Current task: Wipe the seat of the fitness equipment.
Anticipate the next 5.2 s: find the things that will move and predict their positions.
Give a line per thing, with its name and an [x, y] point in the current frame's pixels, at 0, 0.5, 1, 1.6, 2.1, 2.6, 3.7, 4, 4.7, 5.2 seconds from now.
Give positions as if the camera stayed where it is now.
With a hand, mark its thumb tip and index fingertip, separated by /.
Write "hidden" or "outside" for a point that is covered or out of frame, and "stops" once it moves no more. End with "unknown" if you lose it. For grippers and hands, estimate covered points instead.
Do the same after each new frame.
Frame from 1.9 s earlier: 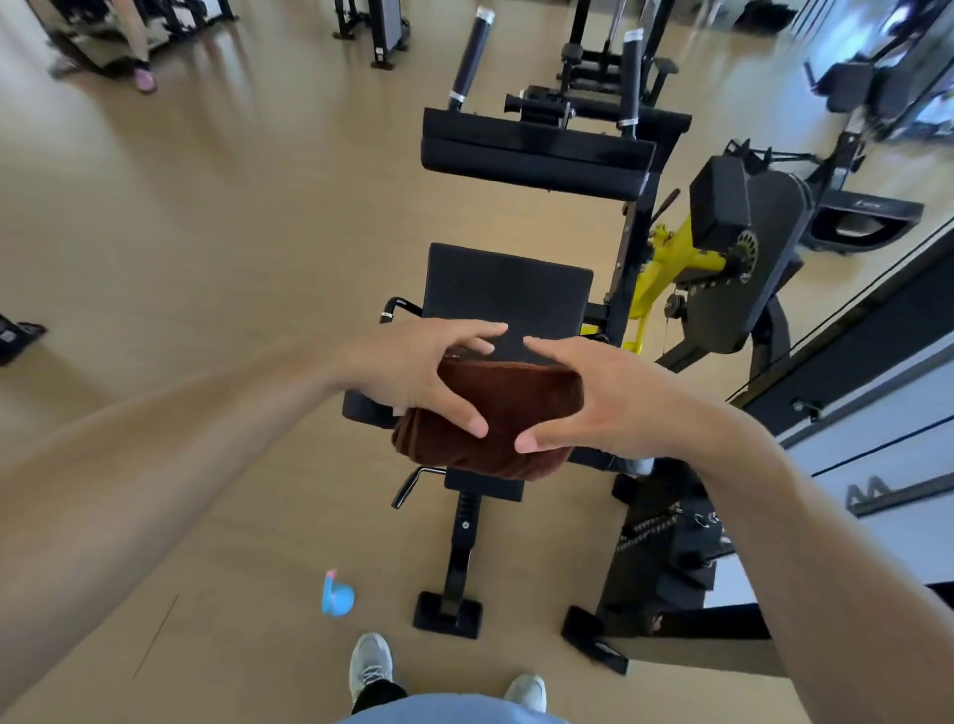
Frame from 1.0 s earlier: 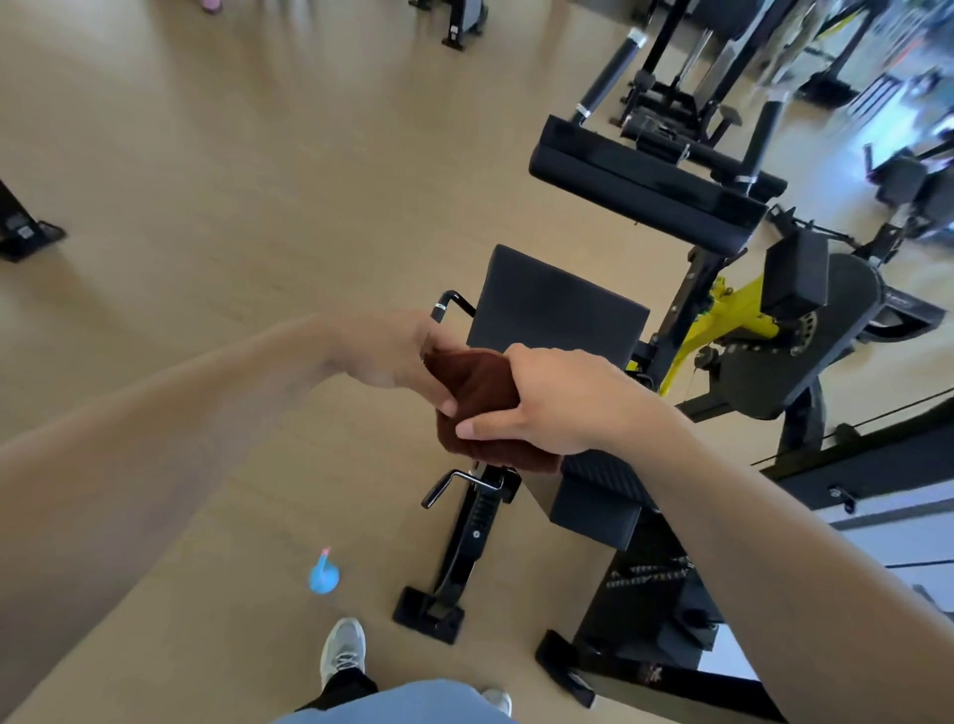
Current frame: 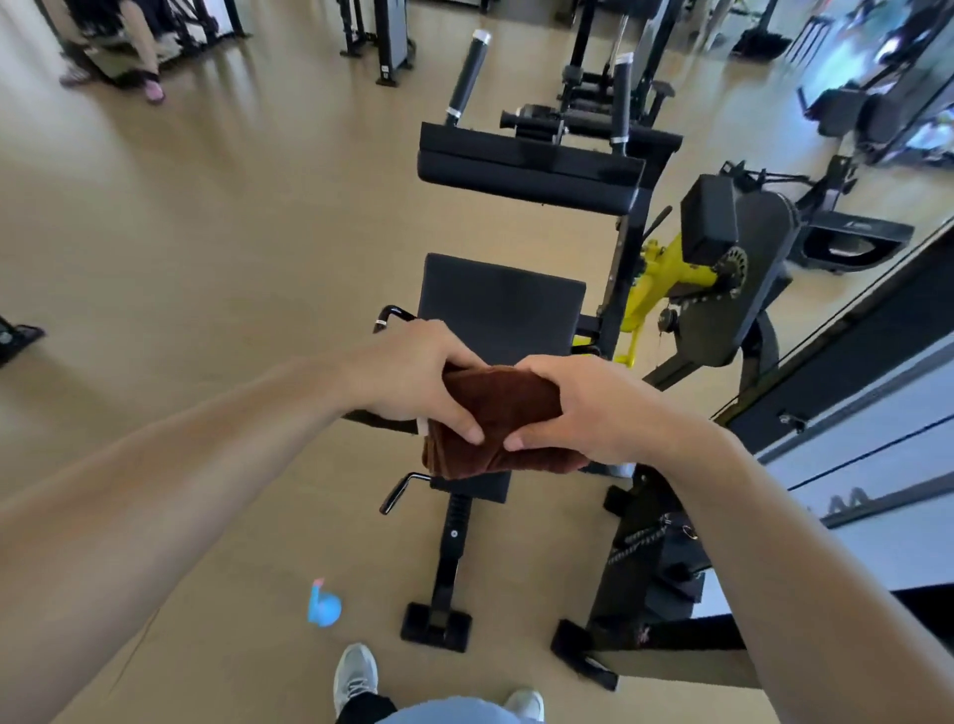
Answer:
brown cleaning cloth: [499, 418] [639, 459] [611, 443] [598, 410] [561, 418] [567, 407] [548, 419] [569, 412] [434, 355] [346, 400]
left hand: [484, 439]/[501, 399] [654, 472]/[649, 436] [613, 422]/[606, 402] [581, 398]/[586, 405] [552, 403]/[553, 412] [560, 397]/[556, 392] [519, 405]/[507, 407] [516, 400]/[500, 401] [388, 361]/[395, 373] [332, 300]/[370, 342]
right hand: [499, 438]/[498, 389] [645, 500]/[639, 415] [614, 397]/[618, 397] [586, 407]/[579, 416] [554, 409]/[548, 404] [568, 413]/[563, 406] [545, 414]/[545, 419] [564, 407]/[564, 416] [422, 362]/[394, 347] [321, 489]/[297, 369]

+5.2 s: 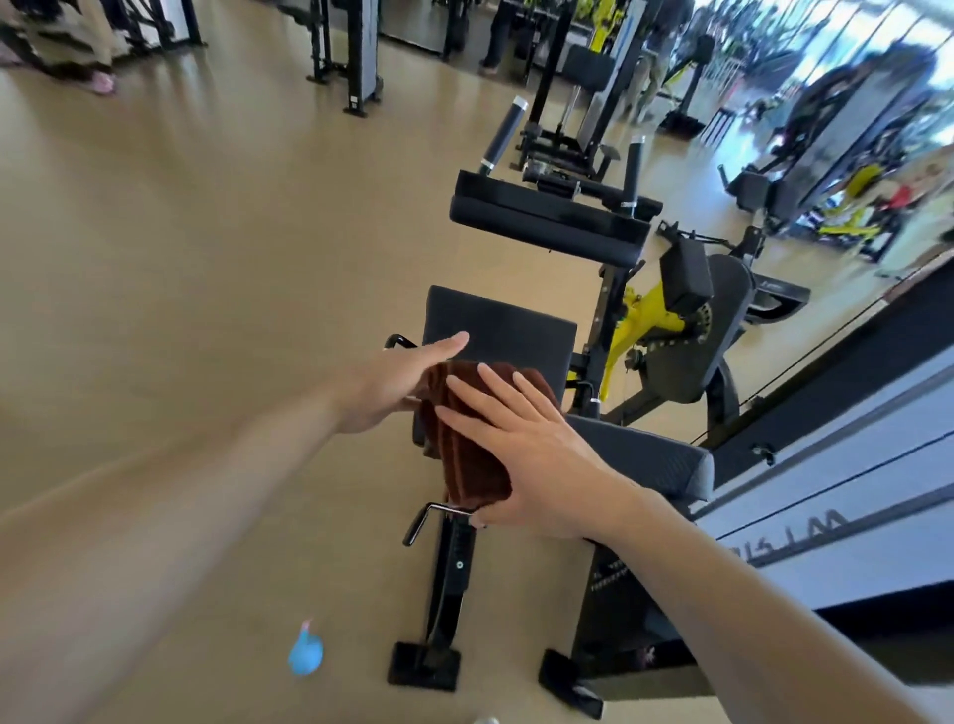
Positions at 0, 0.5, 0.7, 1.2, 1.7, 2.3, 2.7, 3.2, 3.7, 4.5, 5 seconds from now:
brown cleaning cloth: [477, 433] [499, 437] [499, 439] [478, 461] [472, 459] [558, 420] [494, 416] [417, 425] [468, 479] [554, 533] [542, 523]
left hand: [467, 340]/[481, 378] [468, 408]/[448, 409] [471, 425]/[458, 403] [445, 392]/[444, 393] [441, 424]/[439, 407] [517, 372]/[512, 332] [457, 378]/[460, 374] [385, 422]/[396, 426] [436, 496]/[439, 496] [508, 518]/[513, 515] [519, 513]/[513, 516]
right hand: [462, 518]/[437, 403] [537, 392]/[547, 366] [493, 380]/[490, 345] [482, 412]/[476, 409] [478, 425]/[488, 402] [579, 371]/[592, 342] [494, 455]/[506, 371] [430, 419]/[416, 398] [499, 529]/[478, 511] [550, 610]/[558, 534] [535, 570]/[533, 518]

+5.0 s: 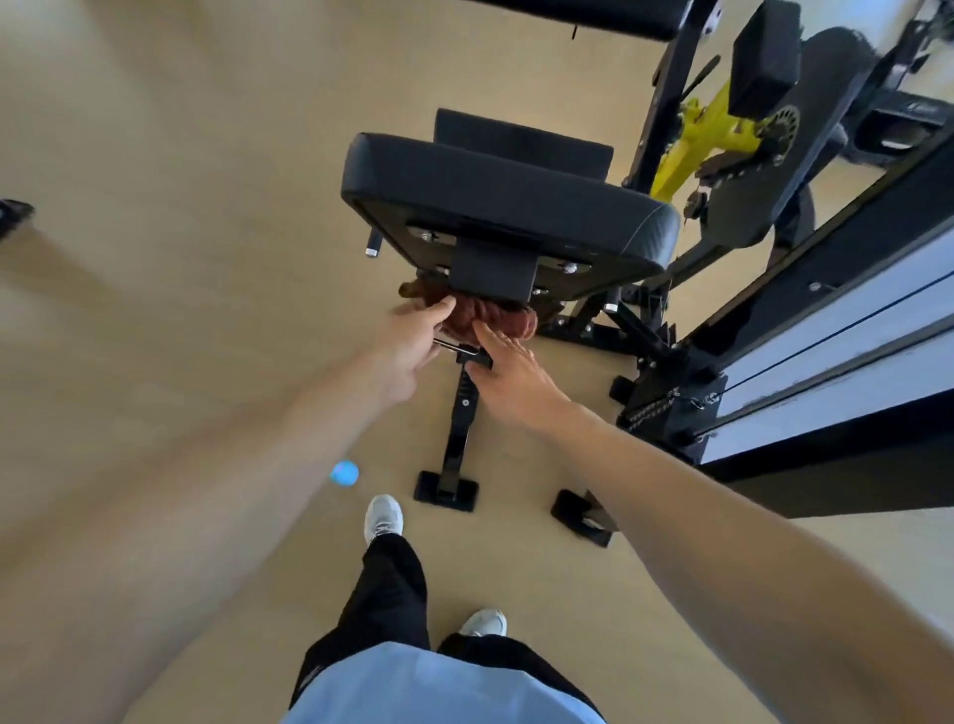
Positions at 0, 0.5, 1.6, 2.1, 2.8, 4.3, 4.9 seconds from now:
brown cleaning cloth: [484, 316] [486, 328] [477, 316] [475, 318] [467, 320] [483, 325] [406, 254]
left hand: [456, 302]/[451, 307] [454, 376]/[476, 320] [457, 379]/[460, 314] [461, 380]/[455, 307] [469, 384]/[448, 310] [463, 405]/[443, 313] [390, 328]/[414, 259]
right hand: [472, 361]/[481, 316] [495, 375]/[500, 314] [486, 365]/[492, 308] [486, 365]/[487, 306] [470, 371]/[480, 311] [475, 397]/[474, 314] [400, 333]/[432, 268]

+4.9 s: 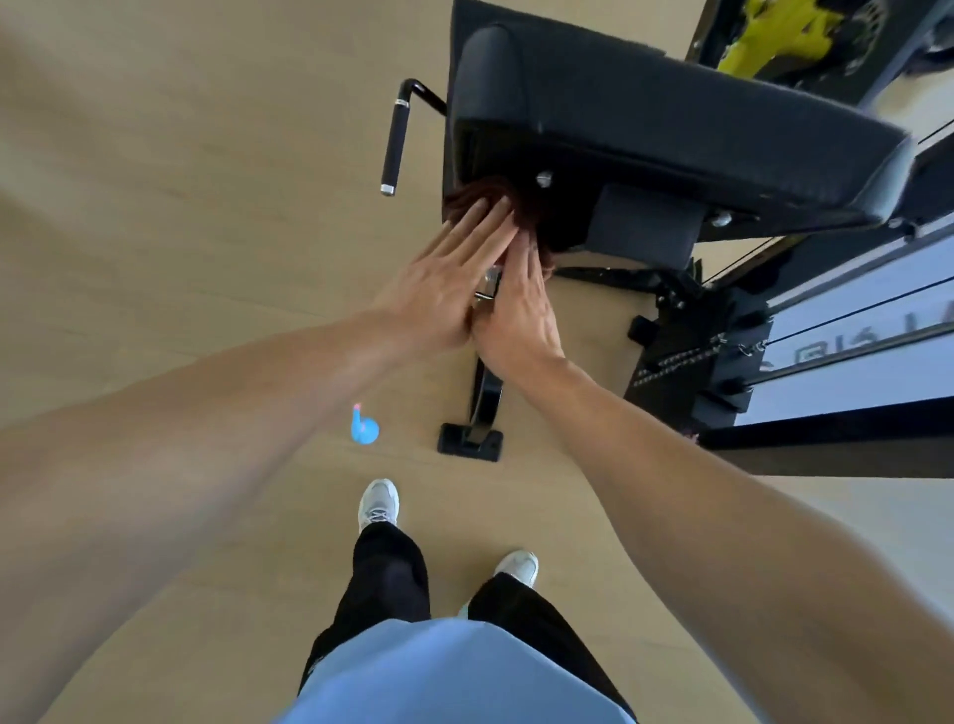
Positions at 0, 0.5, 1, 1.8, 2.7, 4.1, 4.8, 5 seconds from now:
brown cleaning cloth: [492, 206] [476, 226] [455, 242] [459, 224] [664, 315] [688, 258] [638, 258] [663, 270]
left hand: [469, 299]/[505, 213] [422, 280]/[478, 214] [427, 260]/[453, 214] [378, 278]/[382, 242] [654, 331]/[620, 320] [653, 266]/[638, 271] [617, 251]/[599, 266] [645, 256]/[643, 271]
right hand: [485, 306]/[521, 223] [486, 286]/[494, 227] [478, 215]/[497, 217] [511, 215]/[500, 212] [718, 315]/[699, 294] [668, 313]/[643, 283] [618, 307]/[607, 267] [649, 311]/[638, 270]

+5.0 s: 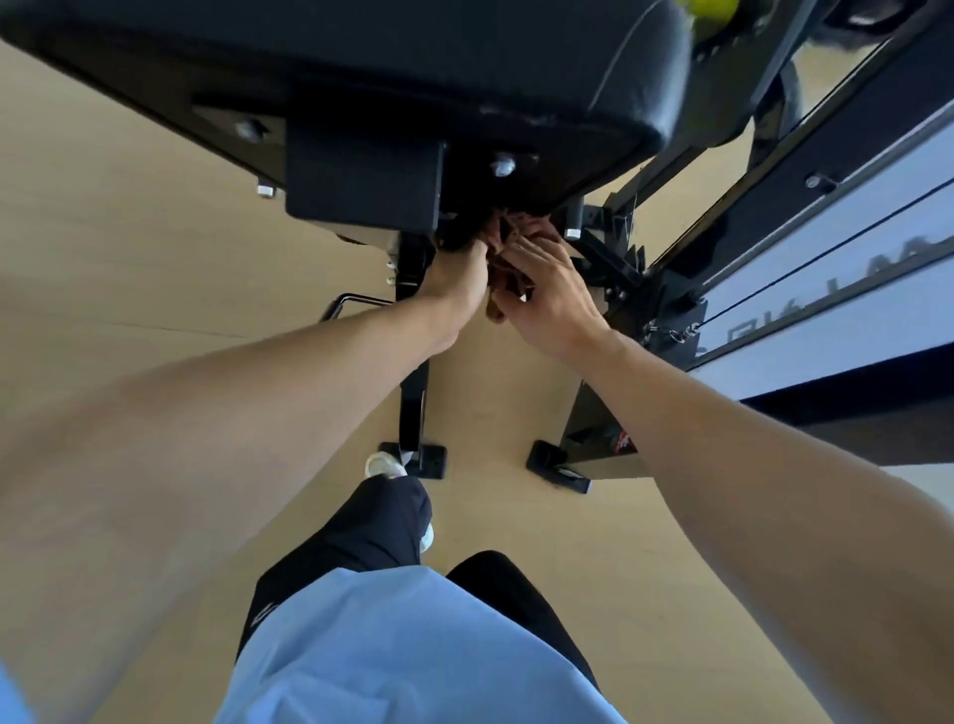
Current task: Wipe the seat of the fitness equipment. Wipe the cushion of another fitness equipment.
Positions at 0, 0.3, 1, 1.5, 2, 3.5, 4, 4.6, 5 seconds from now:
brown cleaning cloth: [514, 246] [547, 236] [267, 465] outside outside outside hidden hidden hidden
left hand: [483, 230]/[497, 250] [509, 219]/[537, 227] [154, 401]/[286, 439] outside outside unknown
right hand: [505, 295]/[489, 250] [527, 300]/[522, 224] [352, 538]/[293, 556] [80, 648]/[53, 566] outside unknown

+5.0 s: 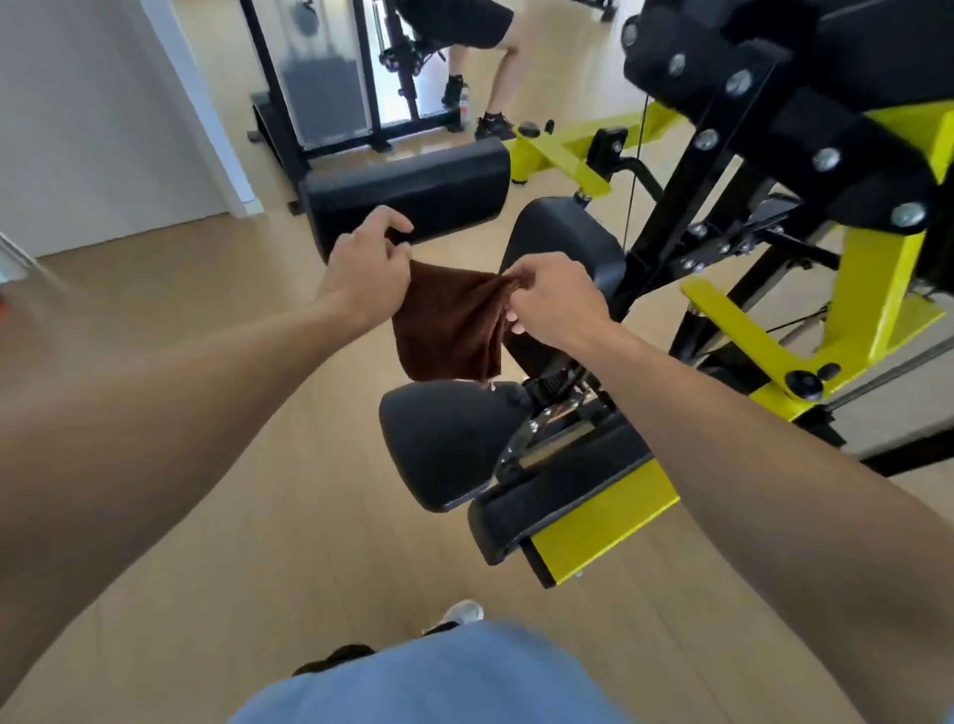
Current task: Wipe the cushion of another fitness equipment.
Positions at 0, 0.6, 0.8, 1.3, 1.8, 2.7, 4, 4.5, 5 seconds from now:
brown cleaning cloth: [450, 319] [543, 261] [533, 259] [510, 281] [481, 282] [476, 292] [562, 284] [515, 370] [487, 350]
left hand: [403, 239]/[410, 224] [572, 176]/[570, 190] [559, 179]/[562, 197] [533, 181]/[540, 213] [531, 161]/[540, 199] [529, 154]/[538, 195] [630, 206]/[617, 238] [626, 206]/[610, 239] [623, 204]/[614, 238]
right hand: [513, 296]/[490, 297] [526, 245]/[565, 209] [522, 228]/[554, 190] [495, 253]/[523, 239] [487, 272]/[500, 269] [475, 291]/[488, 288] [589, 286]/[624, 259] [552, 370]/[540, 369] [516, 363]/[510, 344]

